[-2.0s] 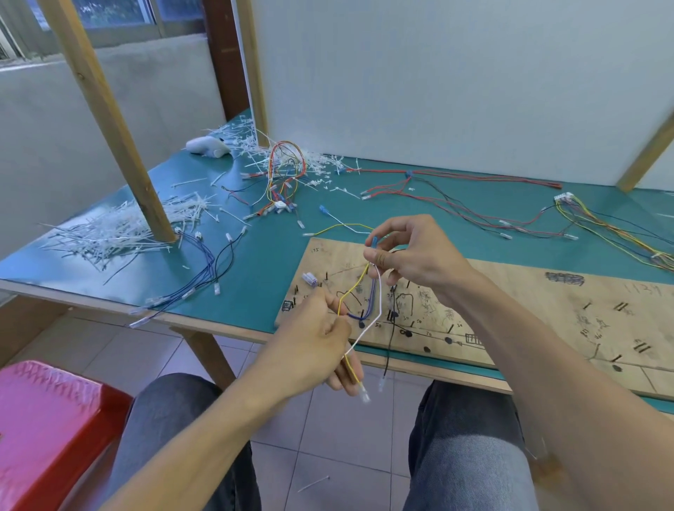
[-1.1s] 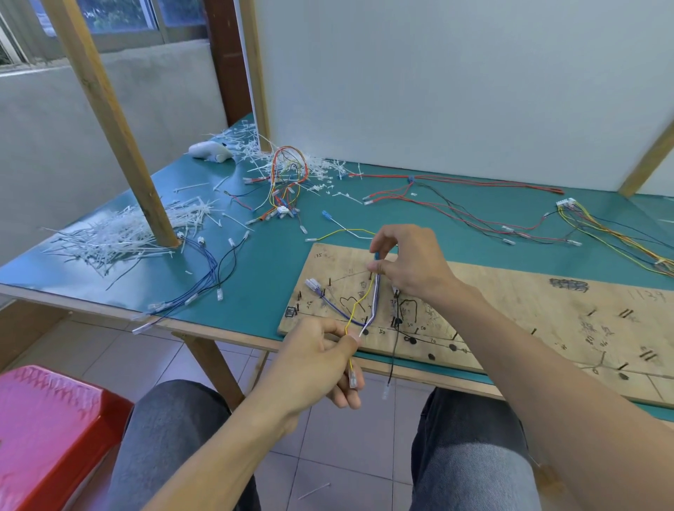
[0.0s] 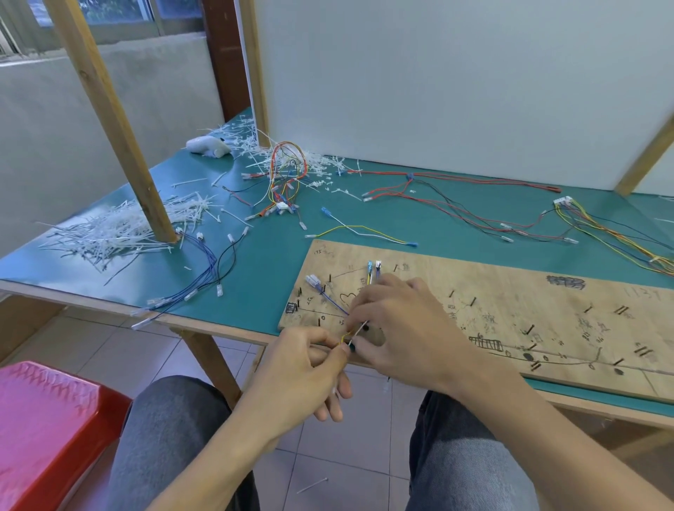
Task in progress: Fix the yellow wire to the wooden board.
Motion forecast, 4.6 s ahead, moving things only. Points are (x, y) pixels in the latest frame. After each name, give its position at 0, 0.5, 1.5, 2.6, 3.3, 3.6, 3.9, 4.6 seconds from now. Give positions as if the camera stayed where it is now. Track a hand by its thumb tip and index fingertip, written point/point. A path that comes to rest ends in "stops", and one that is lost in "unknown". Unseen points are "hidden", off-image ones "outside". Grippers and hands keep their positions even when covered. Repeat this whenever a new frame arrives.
yellow and white wire with blue connectors: (357, 331) (368, 314) (371, 298) (387, 327) (396, 319) stops
left hand: (344, 342)/(352, 359) (326, 334)/(332, 337) (357, 341)/(371, 321) (359, 361)/(366, 328) (369, 369)/(378, 344) (373, 366)/(384, 343) (378, 342)/(387, 343) (389, 339)/(391, 338)
right hand: (352, 336)/(345, 331) (370, 349)/(365, 340) (377, 346)/(366, 341) (409, 300)/(414, 283) (397, 278)/(400, 271) (393, 278)/(394, 272) (392, 277)/(395, 274) (388, 278)/(393, 282)

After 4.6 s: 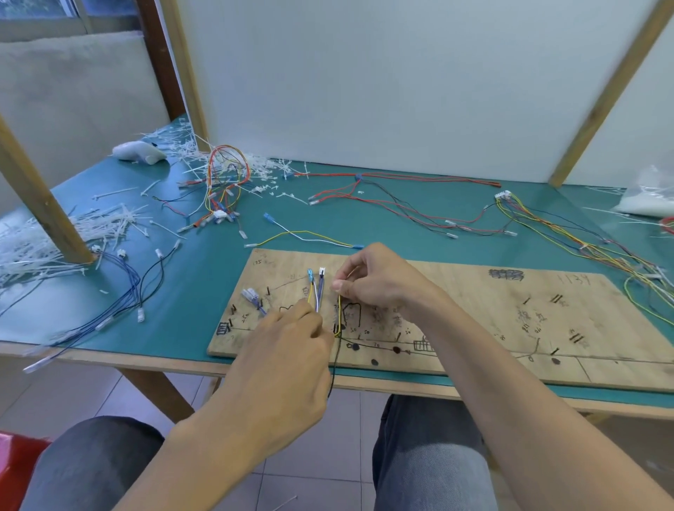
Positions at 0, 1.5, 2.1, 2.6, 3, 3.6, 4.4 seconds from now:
yellow and white wire with blue connectors: (339, 325) (340, 325) (340, 327) (331, 335) (305, 331) (304, 315) (306, 315)
left hand: (328, 353)/(333, 351) (316, 362)/(329, 348) (313, 377)/(327, 348) (302, 356)/(327, 330) (275, 371)/(265, 365) (250, 314)/(248, 318) (248, 293)/(247, 292)
right hand: (331, 285)/(337, 289) (337, 286)/(341, 286) (328, 289)/(335, 288) (344, 325)/(338, 313) (313, 332)/(319, 326) (306, 332)/(304, 332) (307, 332)/(303, 330)

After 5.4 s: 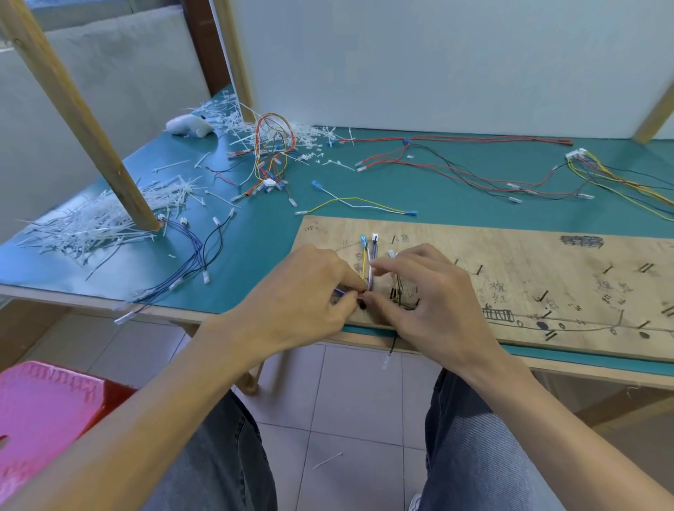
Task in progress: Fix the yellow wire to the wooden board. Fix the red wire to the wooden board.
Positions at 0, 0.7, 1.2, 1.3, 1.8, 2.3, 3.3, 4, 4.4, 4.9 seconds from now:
yellow and white wire with blue connectors: (365, 278) (365, 277) (362, 278) (362, 277) (361, 273) (359, 293) stops
long red wire: (456, 140) (456, 140) (456, 140) (456, 140) (456, 140) (456, 140) (456, 140) (456, 141) (462, 114) (506, 108)
left hand: (353, 290)/(367, 296) (331, 282)/(365, 277) (342, 290)/(369, 296) (326, 282)/(368, 287) (353, 299)/(350, 306) (330, 270)/(358, 291) (386, 133)/(395, 135) (386, 136)/(382, 135) (379, 115)/(383, 101) (462, 102)/(467, 100)
right hand: (372, 296)/(375, 267) (369, 297)/(369, 267) (366, 295)/(374, 276) (364, 296)/(372, 286) (360, 301)/(378, 309) (460, 203)/(465, 229) (458, 211)/(480, 225) (456, 210)/(481, 225) (456, 210)/(481, 226) (458, 196)/(476, 218)

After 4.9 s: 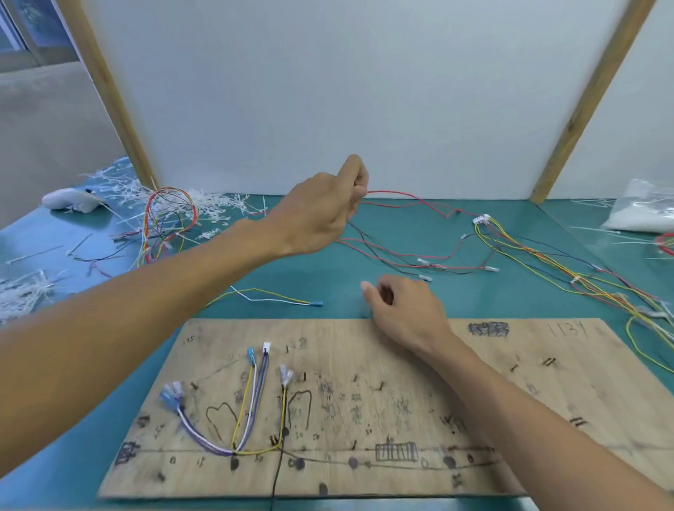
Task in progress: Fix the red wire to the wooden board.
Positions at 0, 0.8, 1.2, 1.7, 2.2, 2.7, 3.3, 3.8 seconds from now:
long red wire: (400, 193) (465, 472) (304, 384) (263, 400) (269, 423) (288, 417) (291, 428) (295, 444)
left hand: (349, 194)/(353, 193) (279, 313)/(293, 326) (246, 384)/(262, 393) (139, 397)/(153, 401) (128, 410)/(145, 416) (127, 421)/(142, 415) (128, 435)/(148, 417) (140, 455)/(179, 423)
right hand: (364, 283)/(385, 306) (350, 438)/(370, 425) outside (243, 453)/(253, 454) (265, 467)/(259, 459) (282, 461)/(275, 460) (287, 467)/(276, 477) (289, 489)/(285, 488)

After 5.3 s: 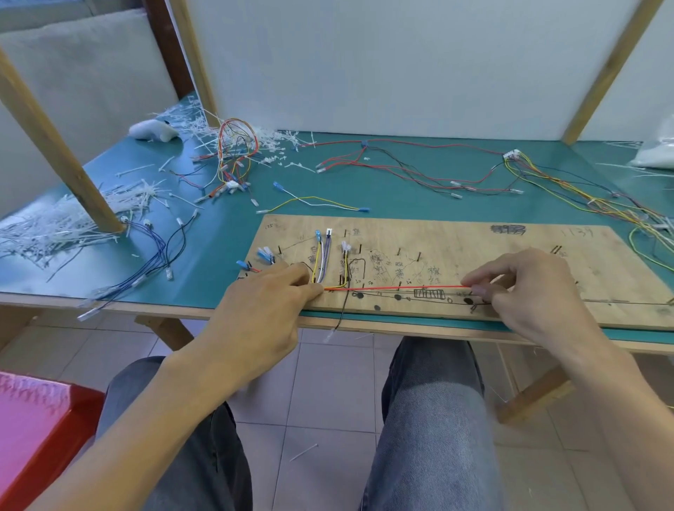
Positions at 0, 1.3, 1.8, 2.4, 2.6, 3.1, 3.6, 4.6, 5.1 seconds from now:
branched red and black wire: (392, 169) (392, 169) (392, 169) (392, 169) (392, 169) (397, 168) (408, 108) (420, 175) (452, 174)
left hand: (290, 307)/(323, 285) (289, 321)/(316, 287) (298, 319)/(323, 281) (287, 284)/(314, 268) (330, 211)/(342, 215) (333, 164)/(329, 162) (359, 96)/(362, 106) (347, 174)/(361, 174) (437, 202)/(432, 159)
right hand: (475, 287)/(463, 284) (499, 318)/(464, 282) (495, 337)/(471, 294) (431, 196)/(429, 217) (433, 193)/(431, 213) (441, 200)/(440, 216) (443, 192)/(439, 209) (420, 162)/(388, 173) (400, 174)/(378, 178)

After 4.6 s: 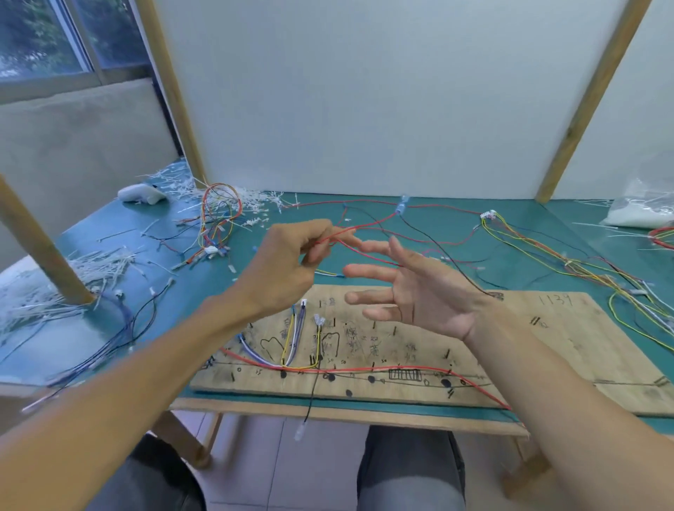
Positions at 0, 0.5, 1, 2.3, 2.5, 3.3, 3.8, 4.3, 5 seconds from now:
branched red and black wire: (384, 257) (415, 258) (366, 271) (314, 305) (335, 311) (346, 327) (350, 337) (335, 322) (315, 310)
left hand: (314, 252)/(324, 258) (396, 294)/(391, 247) (315, 278)/(335, 277) (221, 375)/(229, 371) (224, 376)/(231, 369) (207, 398)/(247, 370) (233, 413)/(258, 376) (271, 404)/(297, 367) (274, 408)/(295, 370)
right hand: (383, 244)/(355, 249) (366, 254)/(344, 257) (351, 252)/(342, 242) (341, 288)/(323, 309) (339, 324)/(356, 321) (339, 329)/(370, 317) (345, 345)/(346, 336) (327, 326)/(330, 323) (310, 311)/(316, 315)

